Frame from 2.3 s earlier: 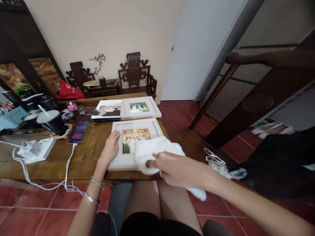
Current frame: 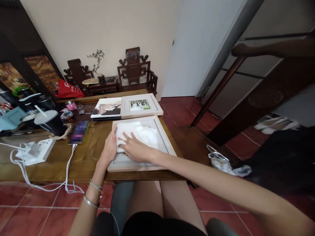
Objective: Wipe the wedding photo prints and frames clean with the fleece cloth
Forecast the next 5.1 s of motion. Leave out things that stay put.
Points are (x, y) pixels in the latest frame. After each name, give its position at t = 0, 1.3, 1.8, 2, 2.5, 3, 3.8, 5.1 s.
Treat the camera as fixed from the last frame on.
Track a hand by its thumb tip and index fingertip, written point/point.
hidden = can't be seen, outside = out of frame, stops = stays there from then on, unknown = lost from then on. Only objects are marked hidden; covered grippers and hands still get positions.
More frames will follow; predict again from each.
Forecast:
white fleece cloth: (137, 135) (168, 132) (131, 121) (144, 120) (174, 149) (137, 128) (153, 137) hidden
left hand: (114, 134)/(117, 126) (116, 140)/(123, 134) (117, 140)/(125, 133) (116, 141)/(123, 134) (116, 141)/(123, 133) (116, 141)/(123, 132) (120, 137)/(121, 129) (118, 139)/(123, 134)
right hand: (125, 150)/(119, 147) (169, 147)/(157, 145) (129, 130)/(122, 131) (141, 129)/(136, 129) (178, 164)/(165, 167) (132, 139)/(124, 137) (148, 140)/(140, 140) unknown

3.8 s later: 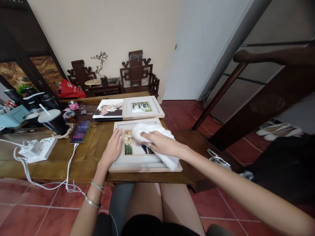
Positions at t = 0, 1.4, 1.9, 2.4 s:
white fleece cloth: (155, 139) hidden (150, 122) (166, 152)

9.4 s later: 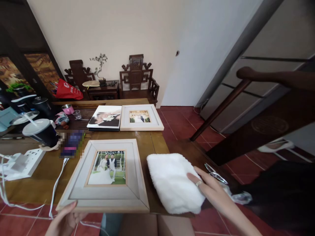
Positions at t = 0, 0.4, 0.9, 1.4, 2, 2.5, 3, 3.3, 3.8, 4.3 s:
white fleece cloth: (175, 182) (173, 182) (219, 181) (191, 170) (172, 162) (180, 144) (125, 136) (152, 137) (173, 178) (159, 142)
framed wedding photo with green garden: (108, 168) (109, 169) (117, 167) (131, 164) (133, 162) stops
left hand: (78, 203)/(76, 198) (81, 202)/(77, 200) (92, 201)/(90, 199) (108, 196)/(103, 187) (109, 171)/(105, 158) (109, 163)/(119, 153) (108, 163)/(119, 151) (108, 163)/(117, 151) (110, 160)/(118, 152) (114, 160)/(118, 150)
right hand: (187, 173)/(187, 173) (181, 212)/(179, 212) (230, 171)/(232, 175) unknown

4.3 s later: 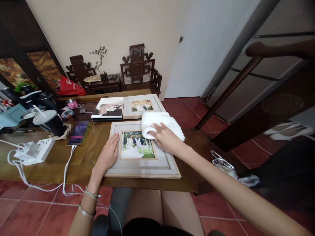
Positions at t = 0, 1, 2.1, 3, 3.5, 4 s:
white fleece cloth: (161, 126) (177, 159) (140, 119) (179, 157) (169, 137) (156, 161)
right hand: (159, 138)/(150, 134) (180, 181)/(160, 176) (146, 129)/(133, 128) (192, 175)/(169, 178) (175, 150)/(158, 150) (149, 182)/(139, 183)

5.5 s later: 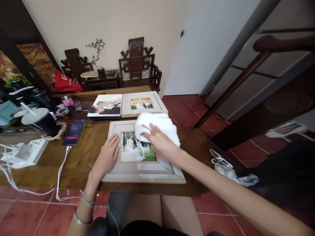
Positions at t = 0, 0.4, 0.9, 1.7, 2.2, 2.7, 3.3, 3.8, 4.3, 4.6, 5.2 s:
white fleece cloth: (157, 129) (164, 156) (149, 128) (156, 145) (151, 141) (151, 129) (155, 147) (148, 138) (143, 131) (144, 154) (137, 142)
left hand: (120, 146)/(122, 137) (120, 146)/(122, 136) (119, 147)/(122, 136) (118, 147)/(123, 137) (117, 146)/(122, 137) (117, 147)/(122, 138) (117, 146)/(121, 138) (117, 146)/(121, 137) (115, 146)/(120, 136) (116, 145)/(119, 136) (115, 145)/(116, 133)
right hand: (157, 143)/(142, 137) (166, 175)/(147, 175) (147, 142)/(134, 138) (157, 159)/(141, 158) (154, 158)/(140, 157) (148, 142)/(135, 140) (166, 164)/(147, 163) unknown

